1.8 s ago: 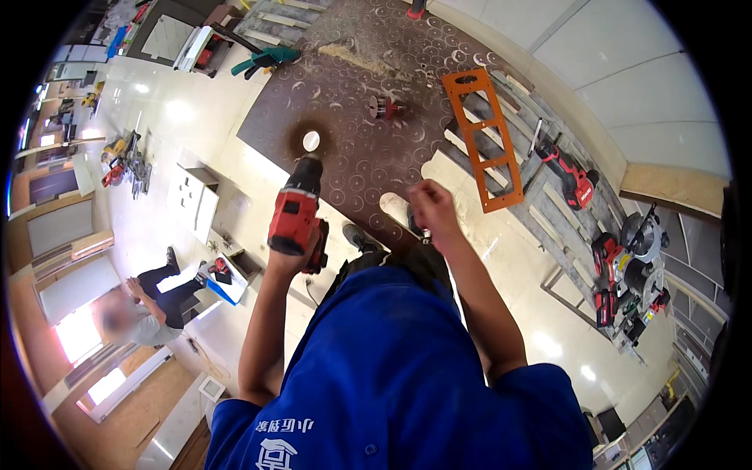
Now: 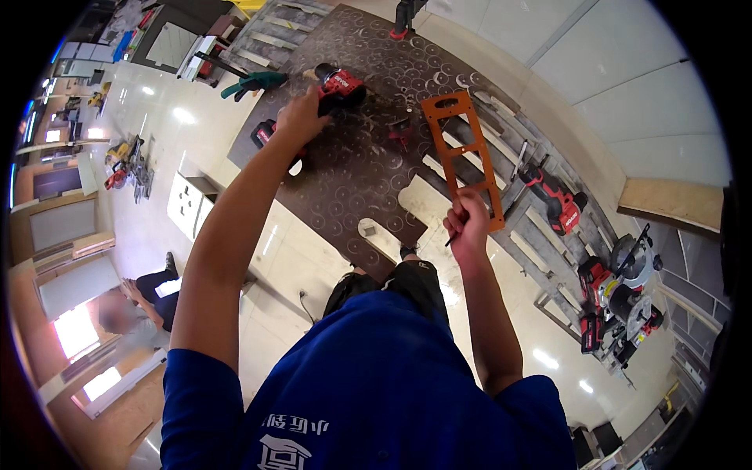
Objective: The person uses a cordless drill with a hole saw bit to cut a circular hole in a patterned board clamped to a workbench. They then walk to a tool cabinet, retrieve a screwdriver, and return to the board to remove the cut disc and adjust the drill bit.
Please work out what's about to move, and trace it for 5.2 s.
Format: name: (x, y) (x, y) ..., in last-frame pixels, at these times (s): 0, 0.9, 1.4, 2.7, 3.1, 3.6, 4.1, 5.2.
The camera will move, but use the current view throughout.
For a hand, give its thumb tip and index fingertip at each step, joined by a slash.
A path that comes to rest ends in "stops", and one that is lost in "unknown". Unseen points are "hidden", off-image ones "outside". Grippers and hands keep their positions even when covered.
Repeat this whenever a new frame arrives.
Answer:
red and black cordless drill: (323, 100) (313, 117) stops
red hole saw bit: (401, 137) (401, 137) (401, 137) (409, 132) (410, 128) stops
thin black hex key: (454, 236) (343, 284) (321, 240) (315, 226) (319, 230) (320, 229) (320, 231) (321, 236)
left hand: (326, 118)/(314, 93) (345, 292)/(354, 296) (320, 255)/(332, 259) (313, 242)/(325, 243) (319, 246)/(328, 250) (319, 245)/(329, 247) (319, 247)/(330, 248) (321, 251)/(330, 252)
right hand: (461, 199)/(457, 192) (342, 260)/(335, 251) (416, 152)/(426, 137) (416, 123)/(419, 107) (419, 115)/(418, 109) (426, 118)/(422, 110) (432, 118)/(427, 113) (429, 113)/(424, 100)

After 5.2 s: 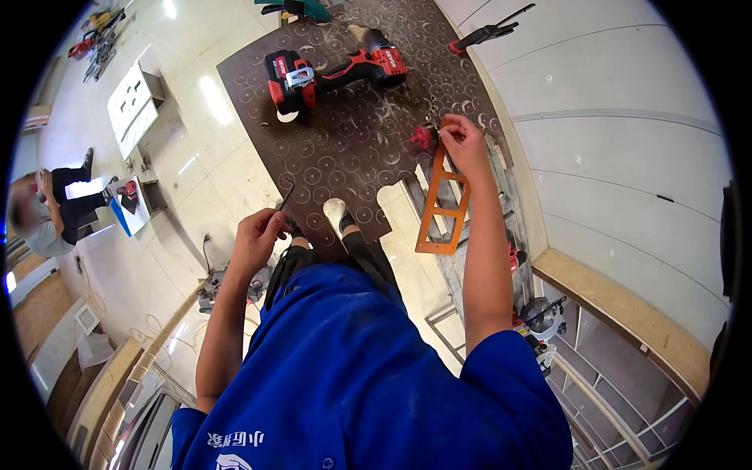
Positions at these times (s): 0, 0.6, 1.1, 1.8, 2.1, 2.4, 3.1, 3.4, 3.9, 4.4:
red hole saw bit: (423, 137) (423, 138) (410, 130) (371, 133) (366, 134) (366, 134) (364, 131) (362, 128) (368, 133) (368, 133)
thin black hex key: (286, 199) (286, 199) (285, 200) (277, 206) (311, 177) (343, 143) (345, 125) (345, 129) (340, 138) (316, 142)
left hand: (280, 215)/(288, 218) (281, 215)/(288, 218) (280, 216)/(288, 220) (274, 220)/(282, 225) (300, 193)/(301, 200) (331, 147)/(323, 162) (337, 127)/(340, 146) (338, 130)/(336, 147) (330, 140)/(331, 156) (303, 148)/(314, 158)
right hand: (443, 132)/(445, 118) (442, 132)/(445, 121) (408, 126)/(416, 119) (394, 137)/(402, 133) (386, 134)/(388, 128) (383, 133)/(384, 124) (379, 123)/(376, 116) (377, 122)/(374, 114) (387, 145)/(390, 132) (397, 200)/(398, 188)

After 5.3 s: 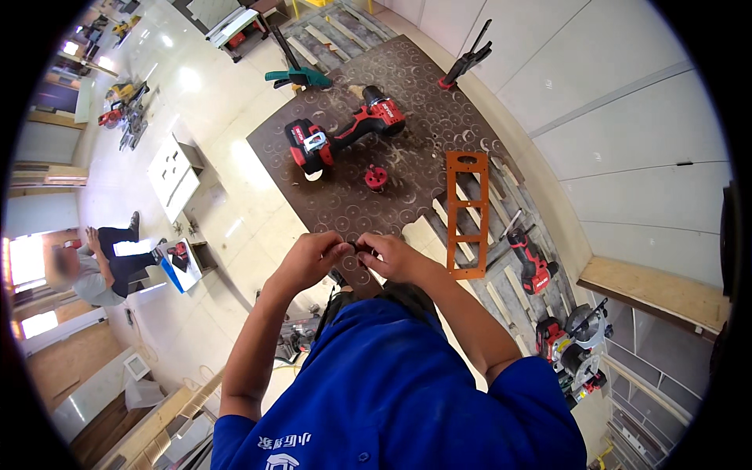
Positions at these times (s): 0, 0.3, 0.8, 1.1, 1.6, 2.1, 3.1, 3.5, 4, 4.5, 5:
red hole saw bit: (375, 177) (375, 177) (375, 177) (375, 177) (375, 177) (375, 177) (400, 175) (397, 177) (392, 179) (389, 179) (386, 181)
thin black hex key: (354, 244) (366, 225) (358, 174) (361, 177) (360, 187) (368, 200) hidden hidden hidden hidden hidden
orange template with cutouts: (468, 214) (468, 214) (469, 216) (468, 216) (472, 210) (448, 211) (450, 214) (453, 213) (430, 209) (429, 202) (435, 197)
left hand: (346, 248)/(341, 250) (357, 213)/(352, 226) (355, 164)/(353, 180) (358, 167)/(354, 181) (354, 183)/(351, 190) (375, 203)/(373, 194) (397, 164)/(396, 162) (394, 174)/(395, 168) (395, 180)/(391, 175) (400, 183)/(393, 174) (401, 184)/(387, 174)
right hand: (361, 259)/(360, 250) (376, 235)/(375, 226) (460, 248)/(485, 226) (447, 252)/(488, 227) (454, 245)/(489, 219) (433, 253)/(462, 224) (439, 255)/(464, 230) (440, 254)/(465, 229) (426, 261)/(460, 220) (432, 262)/(466, 214) (433, 260)/(468, 210)

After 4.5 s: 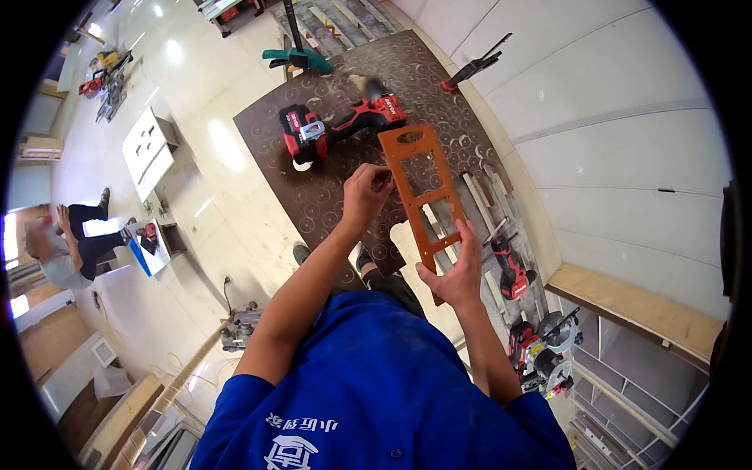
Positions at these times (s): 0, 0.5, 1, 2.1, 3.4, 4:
orange template with cutouts: (425, 206) (431, 201) (431, 207) (439, 217) (467, 205) (468, 216)
left hand: (393, 181)/(386, 172) (394, 182)/(381, 171) (403, 185)/(384, 157) (394, 189)/(370, 157) (382, 185)/(379, 182) (389, 186)/(389, 180)
right hand: (422, 265)/(461, 221) (423, 263)/(464, 217) (429, 265)/(471, 218) (430, 274)/(480, 231) (450, 245)/(479, 223) (390, 190)/(397, 169)

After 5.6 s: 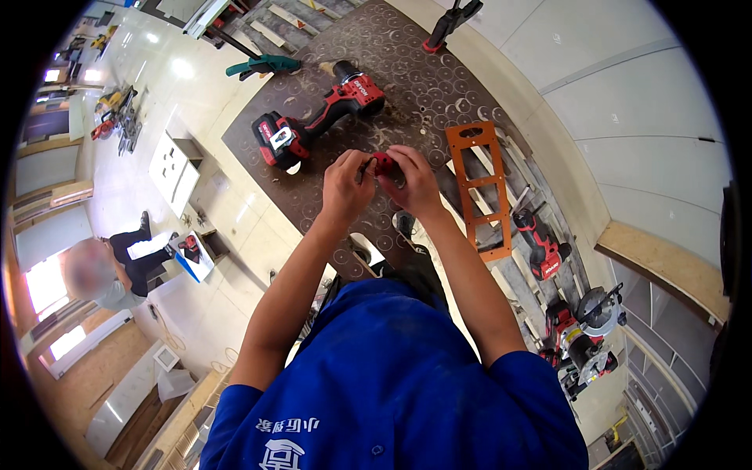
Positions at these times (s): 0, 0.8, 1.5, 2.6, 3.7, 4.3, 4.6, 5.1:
thin black hex key: (363, 169) (351, 168) (353, 172) (360, 169) (354, 187) hidden hidden hidden
left hand: (371, 162)/(372, 161) (361, 164)/(357, 164) (358, 165)/(358, 163) (352, 175)/(348, 178) (352, 186)/(348, 186) (350, 182)/(349, 180) (347, 185)/(347, 183) (348, 170)/(347, 170)
right hand: (385, 177)/(390, 151) (397, 177)/(402, 154) (387, 238)/(395, 223) (382, 235)/(393, 229) (359, 172)/(352, 187) (358, 180)/(354, 191) (363, 210)/(362, 218) (396, 231)/(395, 233)

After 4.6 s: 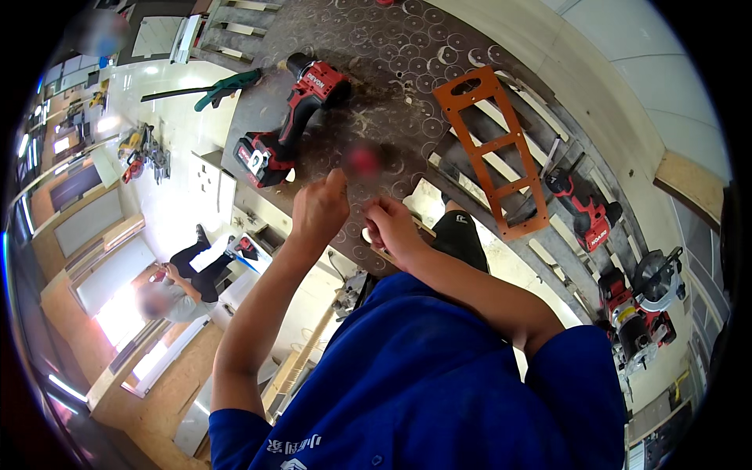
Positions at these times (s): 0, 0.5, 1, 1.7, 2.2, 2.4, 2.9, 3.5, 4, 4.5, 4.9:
red hole saw bit: (363, 161) (363, 161) (363, 161) (363, 161) (362, 163) (349, 170) (345, 174) (345, 174) (345, 180) (337, 179) (321, 171)
thin black hex key: hidden hidden hidden hidden (449, 197) (456, 200) (457, 192) (396, 186) (365, 155) (342, 151) (343, 152)
left hand: (341, 184)/(339, 182) (336, 169)/(336, 169) (342, 166)/(341, 168) (386, 218)/(398, 218) (341, 173)/(338, 170) (324, 180)/(324, 180) (323, 181)/(320, 172) (338, 218)/(330, 208) (339, 204)/(338, 202) (333, 202)/(341, 206) (311, 191)/(315, 188)
right hand: (364, 206)/(366, 215) (410, 217)/(410, 219) (425, 204)/(427, 202) (390, 213)/(378, 214) (442, 205)/(427, 208) (450, 208)/(433, 213) (450, 201)/(434, 205) (391, 198)/(394, 196) (357, 168)/(359, 164) (336, 162)/(340, 156) (341, 162)/(344, 157)

